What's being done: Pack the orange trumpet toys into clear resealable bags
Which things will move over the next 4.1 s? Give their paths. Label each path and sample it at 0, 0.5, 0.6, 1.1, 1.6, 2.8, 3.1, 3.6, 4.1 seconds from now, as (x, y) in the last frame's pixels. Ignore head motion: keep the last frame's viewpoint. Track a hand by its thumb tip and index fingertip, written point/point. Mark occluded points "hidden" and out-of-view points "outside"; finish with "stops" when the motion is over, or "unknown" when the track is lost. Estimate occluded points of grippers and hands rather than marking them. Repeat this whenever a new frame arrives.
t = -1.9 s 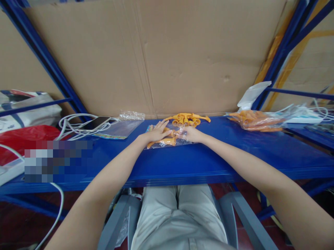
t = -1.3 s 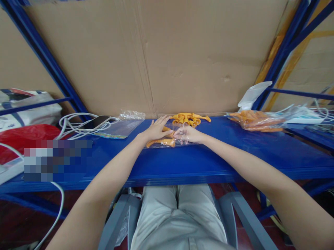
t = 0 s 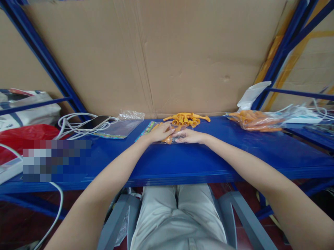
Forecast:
orange plastic trumpet toy: (200, 117) (198, 117) (200, 117) (201, 118) (201, 118) (209, 121) (209, 119) (196, 127) (182, 131)
left hand: (174, 129)/(171, 132) (174, 130)/(169, 133) (174, 130)/(169, 132) (171, 130)/(168, 132) (172, 130)/(168, 132) (172, 130)/(168, 132) (171, 130)/(168, 132) (171, 130)/(169, 132) (165, 122)/(166, 123)
right hand: (174, 141)/(168, 138) (197, 119)/(193, 119) (203, 116)/(200, 114) (206, 124)/(204, 120) (204, 124)/(203, 122) (212, 123)/(212, 121) (212, 122)/(213, 122) (202, 127)/(201, 128) (186, 132)/(186, 134)

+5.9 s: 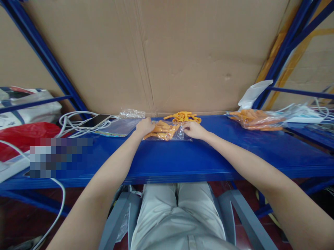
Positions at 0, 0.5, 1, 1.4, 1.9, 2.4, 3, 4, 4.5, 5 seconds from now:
orange plastic trumpet toy: (197, 120) (198, 120) (199, 118) (213, 115) (208, 125) (208, 123) (186, 129) (183, 129) (183, 129) (179, 130)
left hand: (154, 122)/(151, 123) (153, 122)/(151, 123) (154, 122)/(151, 123) (154, 122)/(152, 123) (155, 122)/(151, 123) (154, 123)/(152, 123) (155, 122)/(154, 123) (167, 123)/(162, 122) (173, 124)/(172, 126) (168, 116)/(170, 120)
right hand: (184, 129)/(182, 134) (199, 122)/(197, 117) (200, 123)/(201, 118) (212, 108)/(215, 101) (205, 122)/(204, 118) (215, 128)/(216, 129) (193, 131)/(192, 131) (184, 132)/(182, 128) (182, 129)/(184, 127) (180, 131)/(177, 126)

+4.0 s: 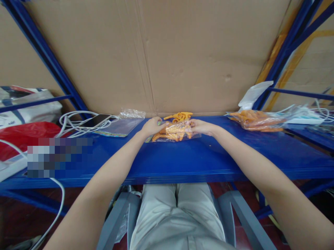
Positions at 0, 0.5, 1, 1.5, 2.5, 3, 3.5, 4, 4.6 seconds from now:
clear plastic bag with colorful header: (172, 131) (173, 132) (173, 132) (171, 133) (169, 133) (170, 133) (172, 141) (172, 147) (174, 144)
orange plastic trumpet toy: (183, 130) (184, 129) (179, 130) (176, 130) (174, 129) hidden hidden hidden hidden
left hand: (167, 123)/(162, 122) (173, 125)/(172, 127) (168, 116)/(170, 120) (165, 122)/(163, 120) (163, 125)/(165, 122) (163, 127)/(166, 129) (166, 123)/(165, 125) (170, 127)/(170, 131) (171, 124)/(168, 126)
right hand: (184, 133)/(182, 128) (183, 129)/(184, 127) (181, 132)/(177, 127) (179, 132)/(179, 130) (179, 126)/(182, 132) (181, 137)/(183, 137) (189, 126)/(190, 127) (188, 120)/(198, 135) (186, 124)/(186, 123)

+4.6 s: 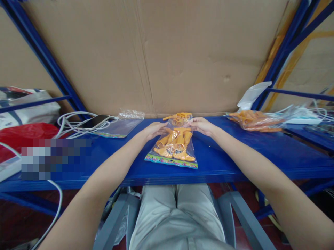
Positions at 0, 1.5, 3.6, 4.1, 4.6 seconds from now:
clear plastic bag with colorful header: (174, 144) (176, 142) hidden (258, 113) (261, 113)
left hand: (170, 124)/(168, 127) (162, 129)/(165, 132) (164, 127)/(168, 128) stops
right hand: (185, 124)/(185, 124) (190, 129)/(190, 129) unknown

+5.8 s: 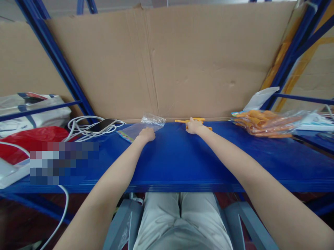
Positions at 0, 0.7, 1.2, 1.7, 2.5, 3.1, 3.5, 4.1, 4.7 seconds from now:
bunch of orange trumpet toys: (196, 124) (218, 125) (221, 126) (223, 126) (228, 128) stops
clear plastic bag with colorful header: (142, 128) (156, 128) (157, 129) (155, 128) (156, 129) (165, 130) stops
orange plastic trumpet toy: hidden hidden hidden hidden (208, 123) (192, 127) (193, 129) (187, 131) (187, 131)
left hand: (154, 133)/(152, 133) (161, 133)/(159, 137) (159, 131)/(157, 135) (160, 132)/(154, 130) (160, 133)/(156, 132) (166, 135)/(164, 133) (166, 135)/(164, 133) (167, 136)/(166, 133) (175, 134)/(175, 137)
right hand: (186, 128)/(186, 128) (207, 130)/(205, 127) (209, 129)/(209, 126) unknown

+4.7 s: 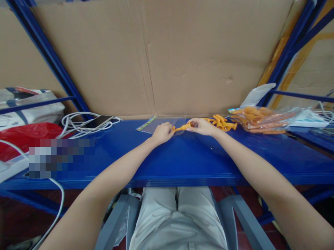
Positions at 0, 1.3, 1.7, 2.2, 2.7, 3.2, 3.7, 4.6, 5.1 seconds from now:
clear plastic bag with colorful header: (164, 126) (178, 129) (179, 130) (176, 127) (168, 126) (170, 127) (171, 127) (178, 132) (183, 134)
orange plastic trumpet toy: (184, 128) (174, 129) (173, 130) (167, 129) (160, 129) (165, 130) (165, 130) (171, 136) (175, 138)
orange plastic trumpet toy: hidden (209, 120) (209, 120) (209, 120) (209, 120) (205, 120) (194, 124) (180, 130) (179, 127)
left hand: (172, 131)/(172, 133) (163, 128)/(166, 126) (165, 125)/(167, 124) (160, 125)/(162, 121) (151, 126)/(154, 121) (159, 123)/(157, 119) (164, 126)/(164, 127) (172, 131)/(170, 124) (176, 132)/(174, 125)
right hand: (185, 129)/(186, 126) (182, 132)/(180, 130) (181, 136)/(176, 130) (188, 127)/(183, 127) (204, 125)/(209, 123) (205, 120)/(209, 121) (199, 122)/(198, 121) (183, 132)/(183, 132) (184, 131)/(182, 128)

